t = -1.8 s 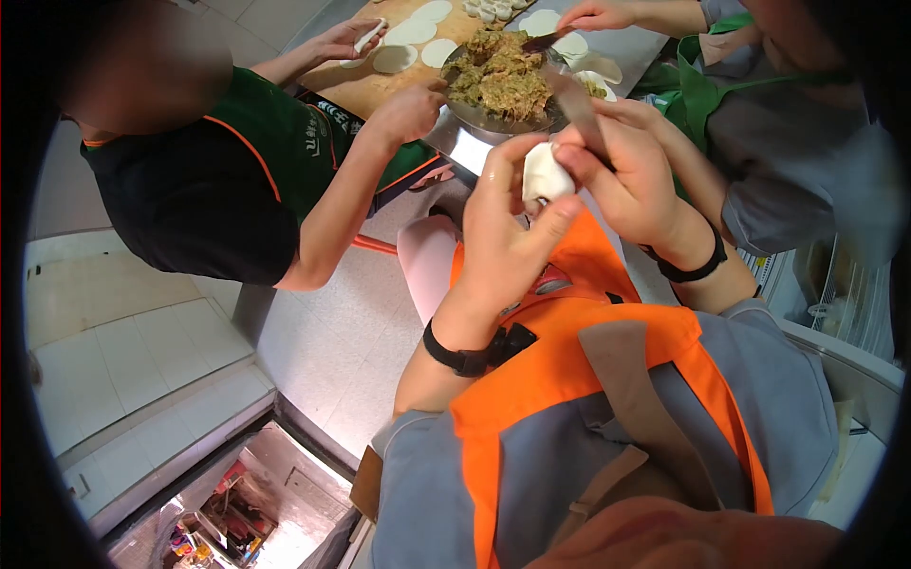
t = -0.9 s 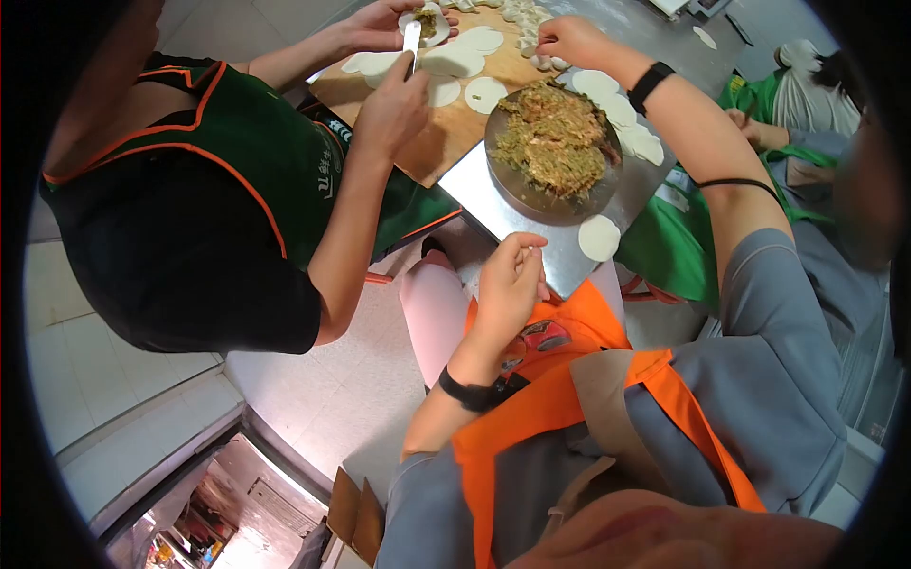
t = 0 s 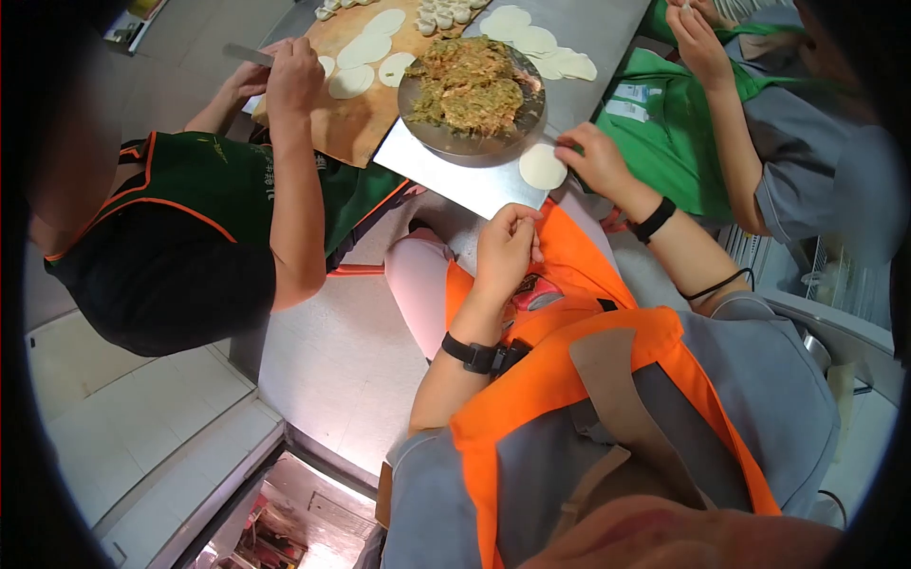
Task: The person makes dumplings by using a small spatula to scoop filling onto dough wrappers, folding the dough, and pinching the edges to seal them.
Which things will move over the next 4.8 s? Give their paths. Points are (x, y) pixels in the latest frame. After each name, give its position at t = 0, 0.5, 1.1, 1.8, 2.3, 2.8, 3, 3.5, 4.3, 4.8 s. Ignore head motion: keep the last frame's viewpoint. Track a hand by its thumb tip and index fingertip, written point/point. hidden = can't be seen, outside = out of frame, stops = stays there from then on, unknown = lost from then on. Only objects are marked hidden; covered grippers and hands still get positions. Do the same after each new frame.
small metal spatula: (561, 139) (533, 147) (503, 143) (480, 172) (510, 132) (495, 193) (506, 178) (527, 157) (527, 214) (525, 272)
white dumpling wrapper: (542, 166) (531, 211) (477, 205) (468, 185) (465, 199) (466, 190) (481, 193) (519, 247) (539, 344) (553, 428)
left hand: (531, 220)/(541, 219) (516, 200)/(526, 199) (466, 191)/(481, 181) (438, 173)/(469, 154) (437, 182)/(461, 170) (438, 178)/(467, 159) (449, 179)/(479, 158) (522, 212)/(530, 195) (525, 256)/(565, 239) (529, 302)/(566, 286)
right hand: (560, 149)/(564, 140) (539, 181)/(547, 183) (528, 147)/(512, 142) (519, 178)/(495, 165) (546, 139)/(531, 129) (545, 202)/(523, 189) (543, 196)/(535, 186) (537, 190)/(533, 179) (549, 253)/(543, 228) (543, 305)/(537, 282)

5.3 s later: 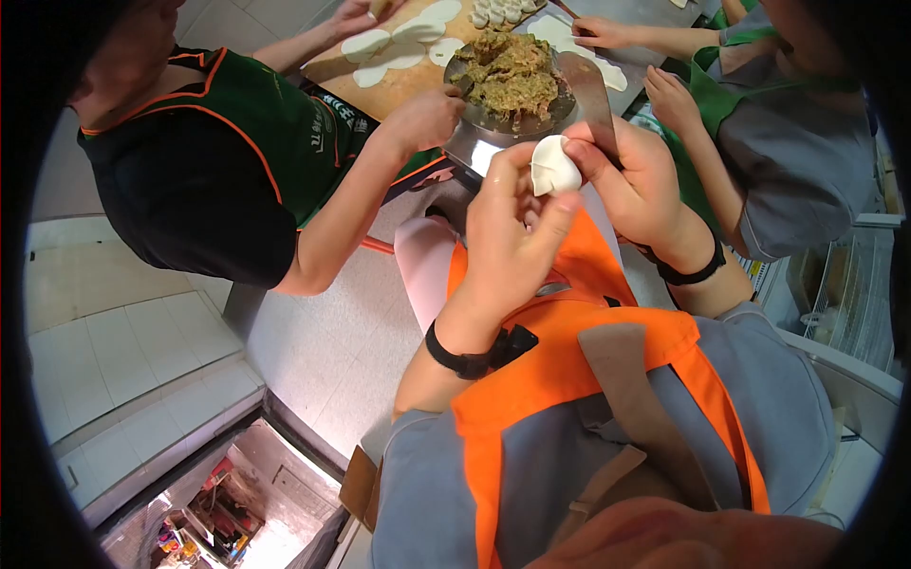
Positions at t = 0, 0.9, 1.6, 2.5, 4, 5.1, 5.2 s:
small metal spatula: (591, 104) outside hidden (551, 135) (504, 152) (534, 114) (531, 115)
white dumpling wrapper: (554, 166) outside hidden hidden hidden hidden hidden
white dumpling wrapper: hidden hidden hidden (525, 165) (486, 148) (512, 153) (515, 153)
white dumpling wrapper: hidden hidden hidden (542, 184) (526, 170) stops
left hand: (557, 183)/(540, 152) (507, 153)/(515, 148) (473, 156)/(480, 155) (511, 159)/(520, 161) (456, 141)/(490, 128) (489, 132)/(514, 137) (490, 132)/(514, 137)
right hand: (570, 149)/(564, 149) outside (436, 18)/(432, 5) (547, 166)/(551, 166) (544, 170)/(525, 156) (567, 127)/(554, 116) (565, 127)/(554, 120)

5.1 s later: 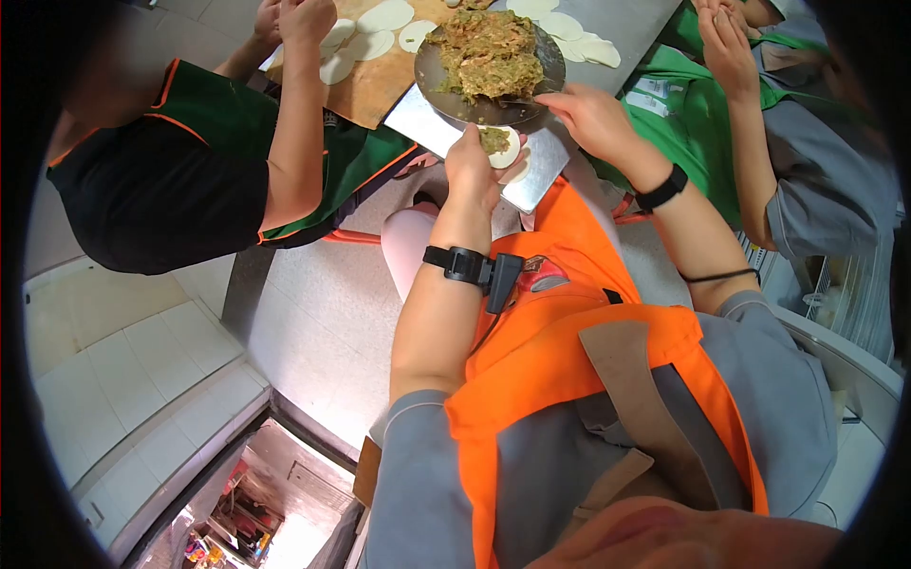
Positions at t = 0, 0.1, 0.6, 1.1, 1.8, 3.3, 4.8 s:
small metal spatula: (520, 100) (516, 101) (509, 117) (514, 152) (561, 122) (596, 156) hidden
white dumpling wrapper: (497, 145) (501, 145) (486, 143) (480, 157) (523, 198) (559, 228) hidden
left hand: (470, 123)/(498, 126) (471, 124)/(498, 126) (458, 122)/(485, 119) (445, 143)/(479, 133) (562, 204)/(541, 175) (582, 219)/(569, 159) (503, 162)/(498, 156)
right hand: (558, 113)/(543, 101) (556, 114)/(543, 105) (542, 124)/(527, 113) (536, 167)/(529, 160) (560, 174)/(551, 165) (594, 206)/(587, 198) outside

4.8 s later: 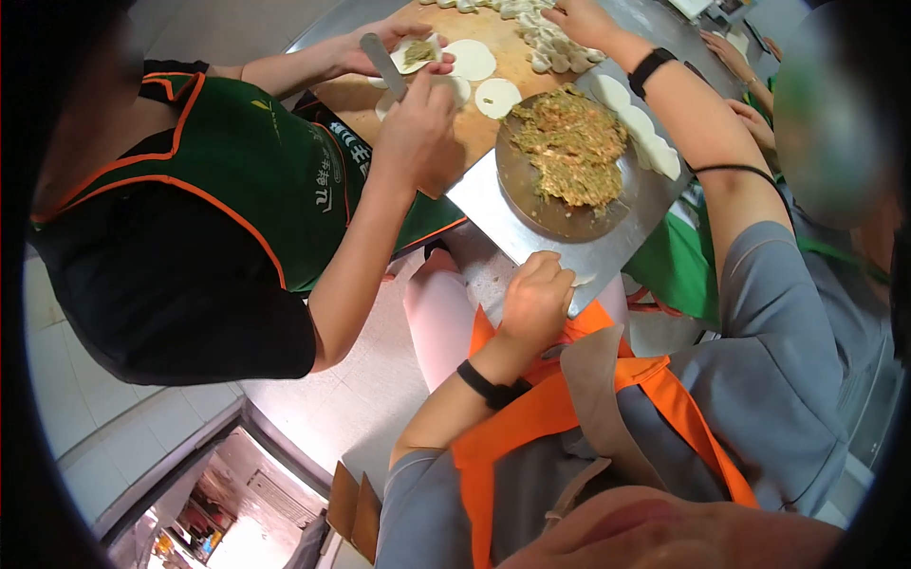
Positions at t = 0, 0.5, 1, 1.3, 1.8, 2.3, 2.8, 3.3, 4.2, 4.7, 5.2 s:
small metal spatula: hidden (606, 196) (598, 232) (591, 252) (574, 256) (589, 313) (689, 307) (682, 388) (694, 400) (697, 311) (590, 37)
white dumpling wrapper: (576, 270) (573, 284) (558, 280) (569, 247) (551, 250) (574, 291) (606, 351) (632, 388) (630, 430) (642, 344) (585, 63)
left hand: (571, 284)/(569, 280) (578, 296)/(583, 270) (557, 277)/(572, 264) (551, 229)/(574, 223) (533, 230)/(555, 228) (565, 283)/(588, 274) (638, 374)/(630, 355) (645, 413)/(655, 382) (650, 443)/(662, 390) (638, 362)/(625, 356) (580, 263)/(576, 237)
right hand: (551, 18)/(558, 20) (634, 221)/(625, 203) (626, 247)/(617, 234) (618, 275)/(607, 260) (607, 273)/(595, 260) (619, 316)/(618, 311) (644, 351)/(642, 334) (649, 393)/(656, 387) (669, 432)/(660, 424) (668, 352)/(658, 342) (577, 47)/(581, 48)

